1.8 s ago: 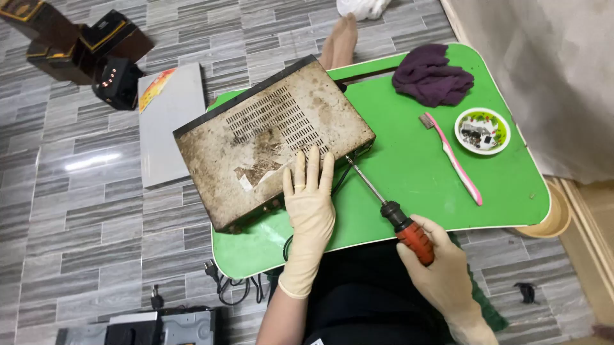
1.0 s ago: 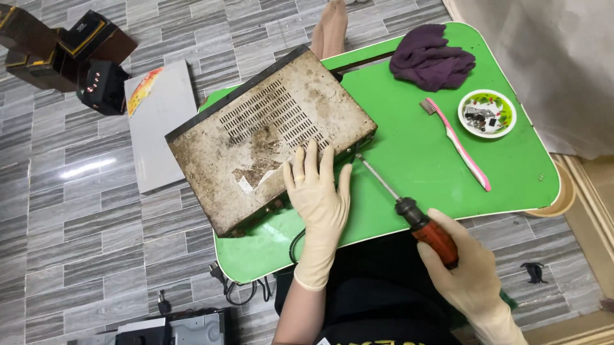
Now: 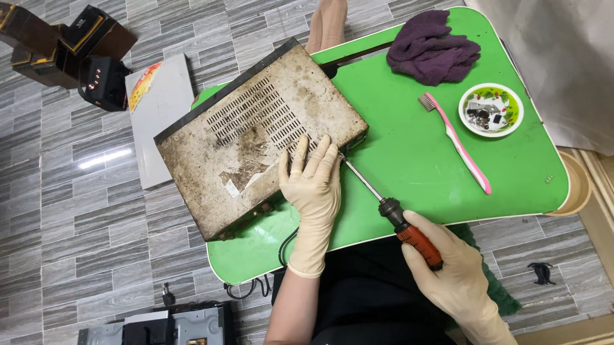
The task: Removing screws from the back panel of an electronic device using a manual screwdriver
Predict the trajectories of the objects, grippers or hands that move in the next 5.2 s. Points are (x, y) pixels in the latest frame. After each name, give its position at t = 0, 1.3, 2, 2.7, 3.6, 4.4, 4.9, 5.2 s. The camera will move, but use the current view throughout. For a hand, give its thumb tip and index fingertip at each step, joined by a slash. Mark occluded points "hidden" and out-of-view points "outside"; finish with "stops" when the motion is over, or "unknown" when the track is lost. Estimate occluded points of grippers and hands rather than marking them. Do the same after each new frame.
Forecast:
screwdriver with orange and black handle: (393, 212) (393, 210) (436, 206) (473, 204) (452, 237) (440, 249) (407, 225) (390, 217)
small metal screw: (342, 156) (341, 156) (389, 139) hidden (373, 179) (364, 200) (346, 167) (335, 163)
left hand: (338, 156)/(334, 144) (337, 157)/(335, 144) (340, 168)/(336, 155) (394, 145)/(390, 142) (364, 180)/(370, 169) (358, 198)/(365, 193) (319, 188)/(312, 171) (331, 164)/(314, 138)
right hand: (408, 252)/(411, 216) (409, 252)/(409, 214) (455, 249)/(456, 209) (486, 245)/(496, 208) (479, 282)/(483, 239) (465, 293)/(461, 242) (423, 263)/(425, 224) (405, 251)/(408, 217)

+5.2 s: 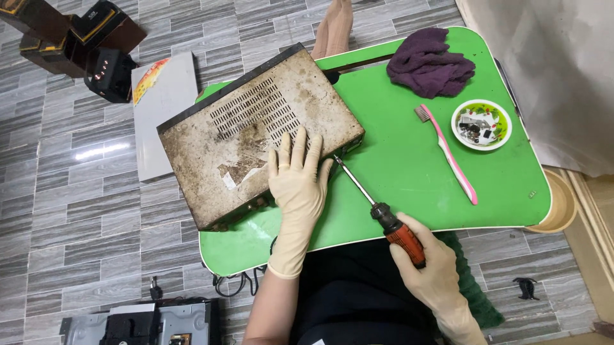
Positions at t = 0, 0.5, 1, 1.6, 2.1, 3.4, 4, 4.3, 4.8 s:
left hand: (331, 160)/(317, 134) (331, 157)/(320, 132) (331, 157)/(320, 131) (330, 158)/(319, 132) (331, 158)/(320, 132) (330, 161)/(321, 133) (374, 210)/(384, 195) stops
right hand: (396, 250)/(402, 216) (396, 246)/(401, 214) (395, 246)/(400, 212) (395, 246)/(400, 213) (394, 246)/(401, 213) (401, 251)/(397, 215) (404, 243)/(395, 218) (388, 257)/(414, 212) (401, 253)/(398, 228)

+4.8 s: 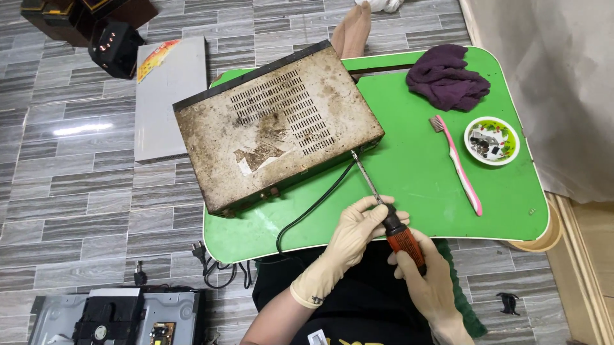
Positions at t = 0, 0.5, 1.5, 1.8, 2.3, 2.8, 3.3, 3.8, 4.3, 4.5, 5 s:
left hand: (384, 209)/(391, 201) (361, 190)/(349, 174) (340, 185)/(334, 149) stops
right hand: (403, 256)/(400, 232) (401, 257)/(413, 229) (407, 239)/(411, 217) (406, 250)/(393, 244) (397, 246)/(412, 218) (394, 248)/(403, 220) (399, 248)/(404, 221) (400, 248)/(401, 222) (396, 245)/(397, 221) (415, 235)/(398, 217) (404, 241)/(412, 221)

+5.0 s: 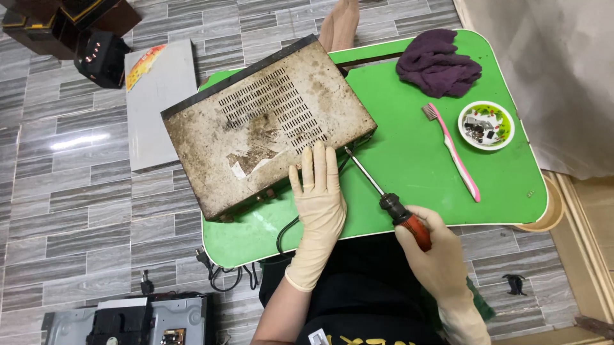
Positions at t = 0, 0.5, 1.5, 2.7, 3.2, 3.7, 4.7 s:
screwdriver with orange and black handle: (392, 206) (387, 211) (382, 213) (388, 212) (386, 208) (380, 211) (385, 208)
left hand: (335, 181)/(329, 148) (337, 182)/(328, 149) (367, 196)/(382, 197) (321, 175)/(313, 140) (308, 171)/(318, 136) stops
right hand: (401, 233)/(408, 213) (396, 246)/(393, 215) (390, 271)/(409, 228) (397, 249)/(412, 217) (411, 227)/(382, 223) (397, 229)/(372, 223) (409, 213)/(386, 220)

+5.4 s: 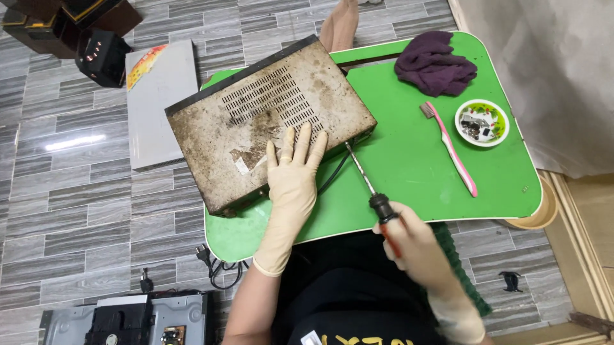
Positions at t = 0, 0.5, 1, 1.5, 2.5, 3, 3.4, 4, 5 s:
left hand: (318, 165)/(323, 133) (325, 163)/(324, 131) (289, 53)/(267, 27) (309, 67)/(280, 53) (310, 68)/(280, 51) (310, 67)/(279, 49) (309, 66)/(279, 52) (310, 66)/(279, 50) (311, 68)/(279, 43)
right hand: (389, 217)/(376, 212) (392, 236)/(386, 207) (386, 232)/(400, 200) (382, 232)/(394, 205) (388, 223)/(377, 212) (378, 240)/(373, 210) (386, 230)/(399, 198) (381, 229)/(394, 199) (407, 220)/(386, 214)

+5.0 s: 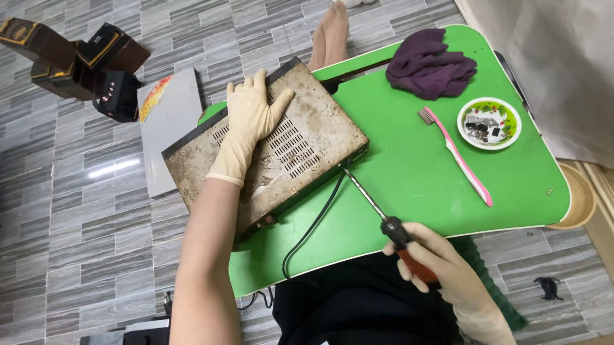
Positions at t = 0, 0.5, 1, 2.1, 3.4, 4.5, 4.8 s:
screwdriver with orange and black handle: (394, 230) (442, 210) (396, 229) (392, 227) (398, 221) (412, 215) (427, 188)
left hand: (294, 90)/(260, 68) (326, 186)/(302, 140) (337, 170)/(315, 137) (337, 172)/(318, 139) (339, 169)/(319, 139) (332, 178)/(313, 145) (329, 216)/(307, 185)
right hand: (411, 243)/(389, 236) (438, 249)/(441, 204) (400, 266)/(407, 220) (398, 262)/(405, 220) (403, 251)/(407, 229) (418, 245)/(417, 222) (423, 217)/(438, 190)

